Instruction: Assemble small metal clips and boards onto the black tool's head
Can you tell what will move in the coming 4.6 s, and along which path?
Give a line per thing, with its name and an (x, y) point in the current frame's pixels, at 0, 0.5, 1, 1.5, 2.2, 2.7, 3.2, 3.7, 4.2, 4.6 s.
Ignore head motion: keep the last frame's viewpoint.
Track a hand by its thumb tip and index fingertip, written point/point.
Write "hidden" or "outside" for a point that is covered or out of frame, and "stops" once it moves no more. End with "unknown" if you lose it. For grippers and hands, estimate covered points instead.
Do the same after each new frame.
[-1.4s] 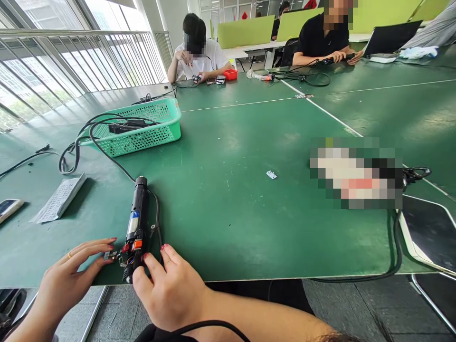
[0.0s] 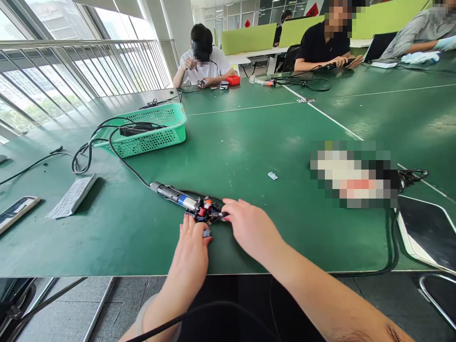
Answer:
black electric screwdriver tool: (188, 201) (219, 192) (220, 185) stops
small blue-grey board: (206, 233) (257, 225) (231, 221) (257, 241) (238, 202) (236, 198) (237, 198) (237, 197) (239, 198) (240, 200)
left hand: (203, 236)/(208, 233) (259, 227)/(262, 226) (233, 224)/(235, 226) (256, 246)/(259, 245) (241, 200)/(241, 199) (235, 199)/(239, 190) (236, 200)/(241, 190) (238, 199)/(241, 191) (240, 202)/(242, 191) (241, 203)/(244, 192)
right hand: (229, 214)/(220, 216) (270, 192)/(261, 194) (272, 176)/(263, 178) (270, 180)/(261, 180) (249, 191)/(245, 196) (246, 189)/(246, 192) (243, 191)/(243, 196) (244, 189)/(240, 194) (244, 191)/(246, 205) (247, 193)/(250, 198)

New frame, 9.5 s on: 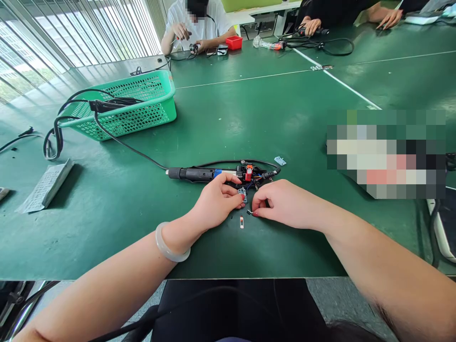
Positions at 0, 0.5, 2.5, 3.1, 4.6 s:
small silver metal clip: (250, 212) (248, 199) hidden hidden hidden
left hand: (244, 197)/(240, 184) (245, 196)/(244, 185) (247, 198)/(244, 188) (244, 199)/(246, 186) (243, 195)/(252, 189)
right hand: (257, 212)/(256, 217) (254, 194)/(252, 200) unknown

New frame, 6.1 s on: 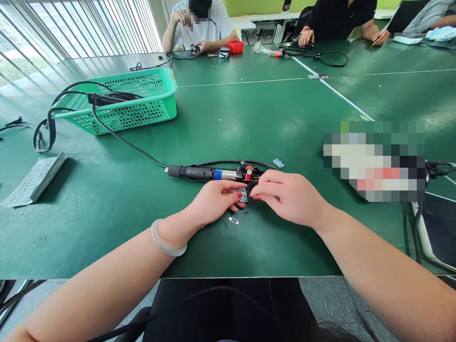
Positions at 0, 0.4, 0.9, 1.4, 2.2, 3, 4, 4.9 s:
rectangular slotted metal plate: (234, 220) (234, 220) (234, 220) (234, 220) (234, 220) (232, 220) (245, 229) (258, 206)
tiny black pin: (245, 213) (246, 213) (248, 208) (249, 203) hidden hidden hidden hidden
left hand: (244, 196)/(250, 188) (246, 195)/(246, 188) (250, 197)/(244, 192) stops
right hand: (256, 194)/(250, 199) (249, 212)/(246, 215) (256, 207)/(254, 213) (253, 205)/(255, 213) (255, 202)/(258, 202) (239, 221)/(237, 222) (254, 227)/(250, 226) (265, 206)/(264, 212)

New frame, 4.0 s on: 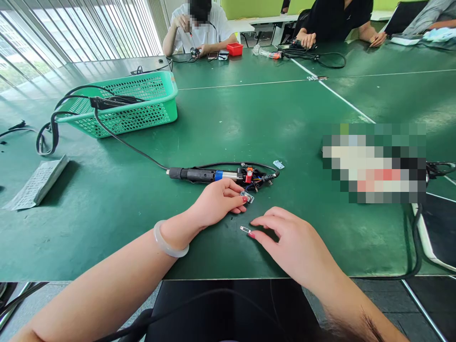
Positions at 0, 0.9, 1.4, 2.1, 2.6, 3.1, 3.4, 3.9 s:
rectangular slotted metal plate: (245, 230) (258, 208) (248, 197) (248, 197) (247, 196) (248, 197) stops
right hand: (254, 228)/(251, 227) (265, 207)/(264, 213) (254, 197)/(252, 201) (256, 198)/(251, 200) (253, 198)/(251, 202) (251, 204)/(252, 198) (256, 203)/(254, 198) (259, 200)/(255, 195)

